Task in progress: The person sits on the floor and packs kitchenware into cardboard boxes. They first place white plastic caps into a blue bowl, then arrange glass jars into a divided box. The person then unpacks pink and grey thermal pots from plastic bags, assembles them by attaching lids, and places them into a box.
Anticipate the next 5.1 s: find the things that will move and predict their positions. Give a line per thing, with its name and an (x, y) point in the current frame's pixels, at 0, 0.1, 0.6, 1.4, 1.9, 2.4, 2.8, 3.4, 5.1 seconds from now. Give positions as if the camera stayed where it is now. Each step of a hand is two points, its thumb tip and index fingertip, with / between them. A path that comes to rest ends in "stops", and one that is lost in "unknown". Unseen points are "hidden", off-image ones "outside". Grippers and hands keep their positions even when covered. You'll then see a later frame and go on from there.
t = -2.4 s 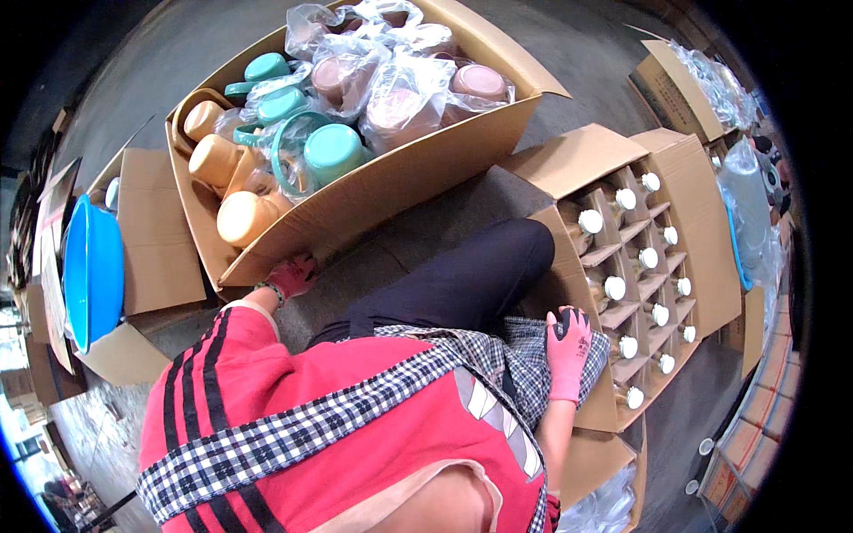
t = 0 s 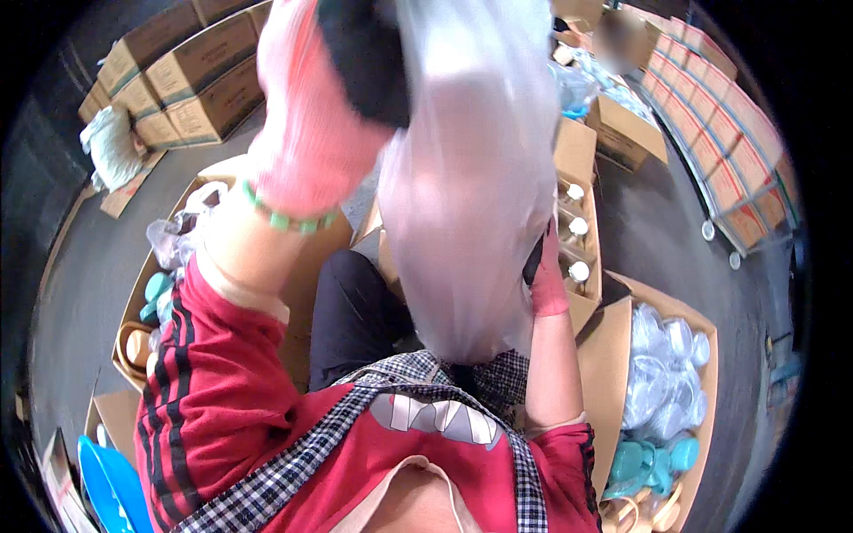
pink thermal pot body: (467, 213) (448, 244) (371, 291) (441, 251) (516, 272) (511, 258) (523, 299) (515, 340) (500, 222)
clear plastic bag: (469, 173) (448, 190) (340, 242) (430, 260) (477, 295) (478, 295) (496, 295) (481, 316) (442, 340)
left hand: outside (345, 14)/outside (216, 277)/(194, 189) (394, 344)/(357, 234) (424, 332)/(412, 225) (447, 243)/(459, 239) (453, 265)/(455, 245) (434, 304)/(436, 277) (427, 384)/(448, 380)
right hand: (526, 214)/(523, 193) (514, 238)/(499, 227) (467, 301)/(460, 291) (458, 350)/(507, 277) (595, 301)/(567, 264) (557, 327)/(578, 293) (606, 254)/(614, 202) (615, 299)/(625, 285) (533, 249)/(548, 244)

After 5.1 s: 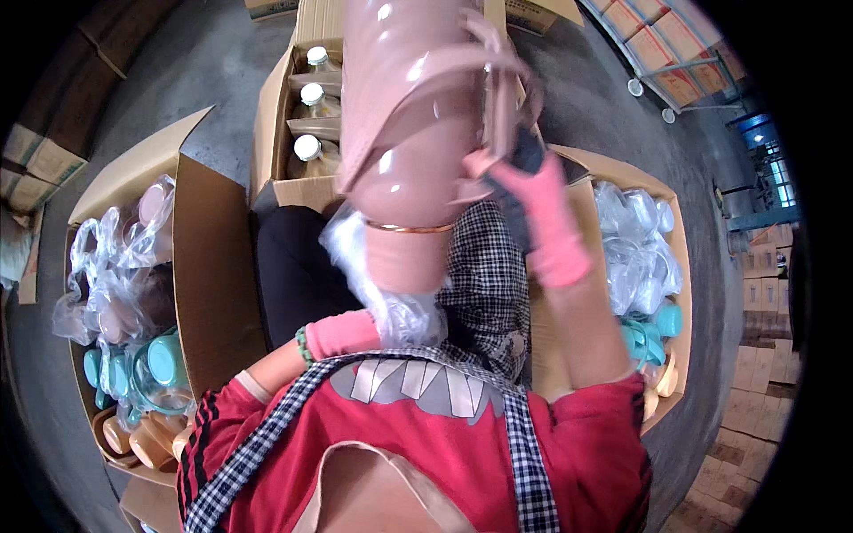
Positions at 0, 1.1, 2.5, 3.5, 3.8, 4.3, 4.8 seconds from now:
pink thermal pot body: (411, 127) (360, 222) (382, 227) (398, 240) (382, 216) stops
round pink screw-on base cap: hidden (373, 126) (385, 99) (367, 92) (280, 104) (288, 107) (257, 121)
silvered glass liner: (519, 167) (519, 167) (519, 167) (519, 167) (515, 171) (511, 181) (582, 108)
clear plastic bag: (389, 296) (364, 321) stops
left hand: (393, 348)/(413, 332) (281, 103)/(302, 91) (406, 211)/(384, 120) (368, 207)/(291, 141) (254, 136)/(260, 121) (261, 150)/(275, 136) (263, 148)/(271, 131)
right hand: (476, 163)/(488, 145) (429, 111)/(407, 114) (488, 95)/(442, 70) (506, 145)/(410, 152) (517, 145)/(532, 141) (511, 174)/(523, 155) (647, 69)/(658, 77)

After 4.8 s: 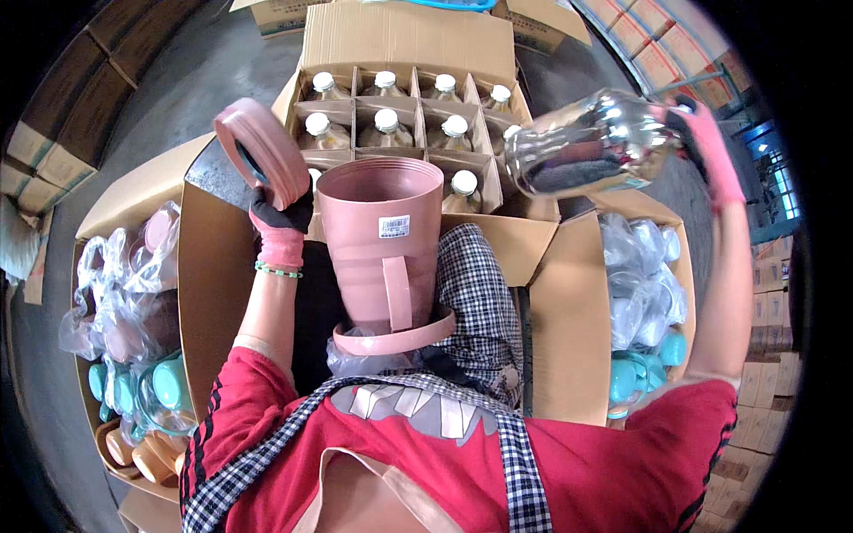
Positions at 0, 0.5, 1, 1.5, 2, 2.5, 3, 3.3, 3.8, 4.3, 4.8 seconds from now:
pink thermal pot body: (382, 256) (382, 256) (393, 259) (393, 262) (399, 265) (398, 262) (397, 263) (400, 267) (404, 255) (385, 259) (405, 257)
round pink screw-on base cap: (261, 152) (201, 166) (263, 186) (259, 247) (268, 210) (398, 163) (397, 169) (398, 177) (405, 169) (376, 176) (405, 178)
silvered glass liner: (590, 147) (322, 60) (390, 129) (379, 201) (393, 202) hidden hidden hidden hidden hidden hidden
left hand: (267, 181)/(276, 162) (237, 95)/(268, 81) (295, 159)/(307, 153) (272, 191)/(307, 170) (320, 170)/(320, 145) (364, 180)/(347, 121) (360, 189)/(348, 146) (341, 162)/(359, 153) (351, 135)/(356, 133) (319, 145)/(346, 153) (411, 191)/(394, 180)
right hand: (658, 104)/(668, 111) (457, 121)/(453, 102) (452, 119)/(438, 109) (421, 225)/(397, 179) (402, 139)/(403, 144) (466, 117)/(426, 128) (455, 129)/(422, 142) (459, 165)/(445, 158) (502, 121)/(469, 127) (434, 173)/(420, 156) (474, 119)/(444, 129)

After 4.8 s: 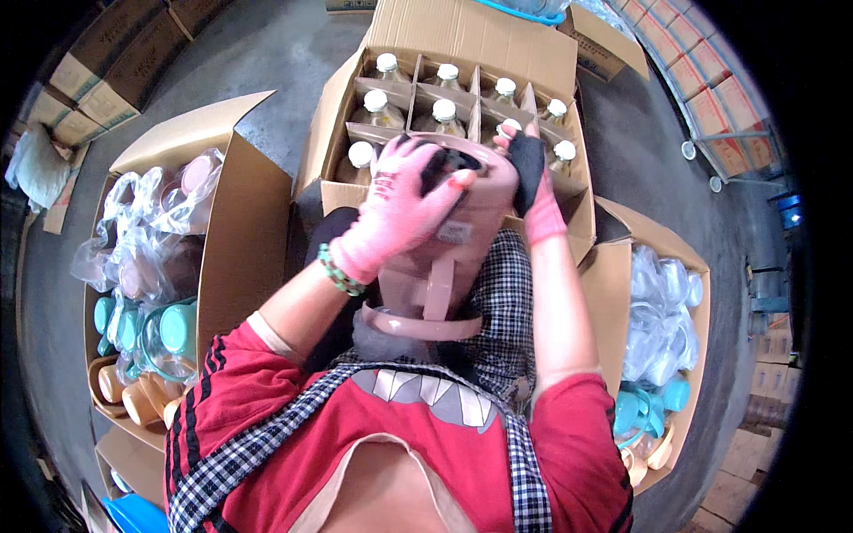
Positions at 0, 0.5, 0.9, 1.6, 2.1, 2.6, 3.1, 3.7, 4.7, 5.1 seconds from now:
pink thermal pot body: (437, 247) (428, 253) (432, 254) (443, 254) (438, 248) (530, 253) (443, 259) stops
round pink screw-on base cap: (453, 167) (441, 170) (451, 179) (493, 188) (476, 185) (650, 206) (486, 175) (476, 164) stops
clear plastic bag: (386, 344) (386, 344) (386, 344) (386, 344) (386, 344) (397, 316) (133, 125) (347, 179) (481, 87) (476, 206)
left hand: (460, 178)/(444, 165) (436, 159)/(421, 172) (409, 135)/(416, 137) (417, 148)/(446, 152) (405, 149)/(428, 155) (388, 320)/(384, 298) (150, 223)/(162, 168) (368, 316)/(383, 305) (381, 129)/(388, 141) (349, 327)/(345, 317)
right hand: (528, 123)/(497, 128) (495, 136)/(468, 149) (485, 153)/(472, 143) (457, 169)/(486, 187) (433, 296)/(428, 308) (587, 307)/(567, 318) (449, 330)/(461, 314) (479, 219)/(441, 184) (531, 175)/(521, 172) (507, 332)/(500, 312)

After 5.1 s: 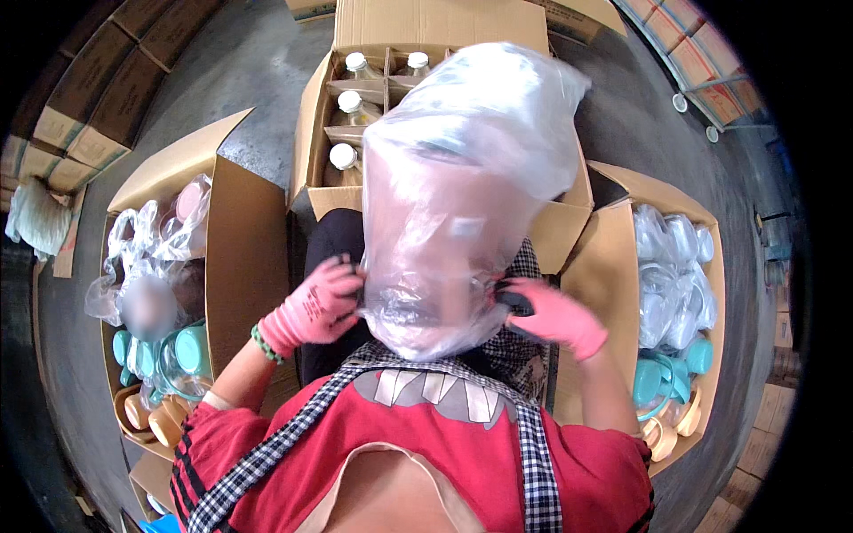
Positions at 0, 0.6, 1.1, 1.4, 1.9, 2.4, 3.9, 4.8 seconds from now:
pink thermal pot body: (440, 233) (484, 236) (433, 202) (418, 261) (426, 234) (400, 234) (706, 261) hidden
clear plastic bag: (460, 187) (542, 153) (516, 221) (469, 284) (455, 262) (426, 253) (706, 236) hidden
grey thermal pot in plastic bag: (657, 304) (657, 304) (657, 304) (657, 304) (657, 304) (653, 304) (714, 443) (691, 438)
left hand: (353, 323)/(347, 313) (262, 279)/(276, 266) (272, 228)/(287, 179) (342, 302)/(306, 203) (385, 293)/(397, 255) (341, 292)/(330, 225) unknown
right hand: (510, 312)/(502, 292) (491, 227)/(491, 212) (517, 274)/(534, 225) (441, 340)/(449, 309) (498, 386)/(485, 341) (697, 324)/(697, 325) (717, 506)/(712, 506) (670, 464)/(675, 500)

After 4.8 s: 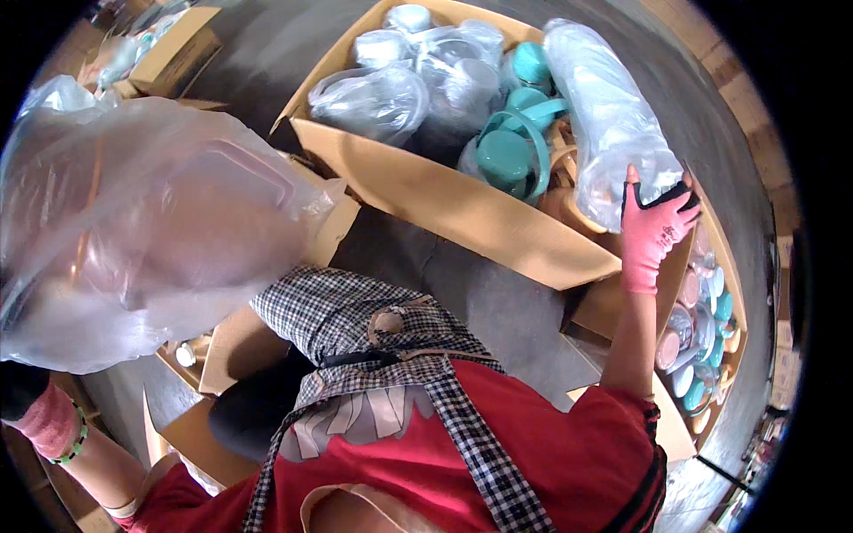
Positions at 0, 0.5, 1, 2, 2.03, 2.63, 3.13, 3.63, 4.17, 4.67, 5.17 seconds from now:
pink thermal pot body: hidden hidden hidden (432, 78) (419, 74) (428, 137) (419, 137) (432, 127) (424, 143) (424, 143) hidden
clear plastic bag: hidden hidden hidden (438, 97) (426, 105) (427, 132) (410, 138) (422, 128) (415, 142) (415, 142) hidden
grey thermal pot in plastic bag: (609, 123) (624, 145) (624, 145) (624, 145) (624, 145) (624, 145) (624, 145) (624, 145) (625, 164) (660, 120) (142, 213)
right hand: (628, 170)/(683, 183) (374, 110)/(388, 111) (327, 158)/(339, 118) (326, 169)/(336, 136) (326, 162)/(336, 131) (354, 215)/(349, 175) (447, 115)/(435, 100) (462, 121)/(464, 99) (567, 235)/(597, 224) unknown

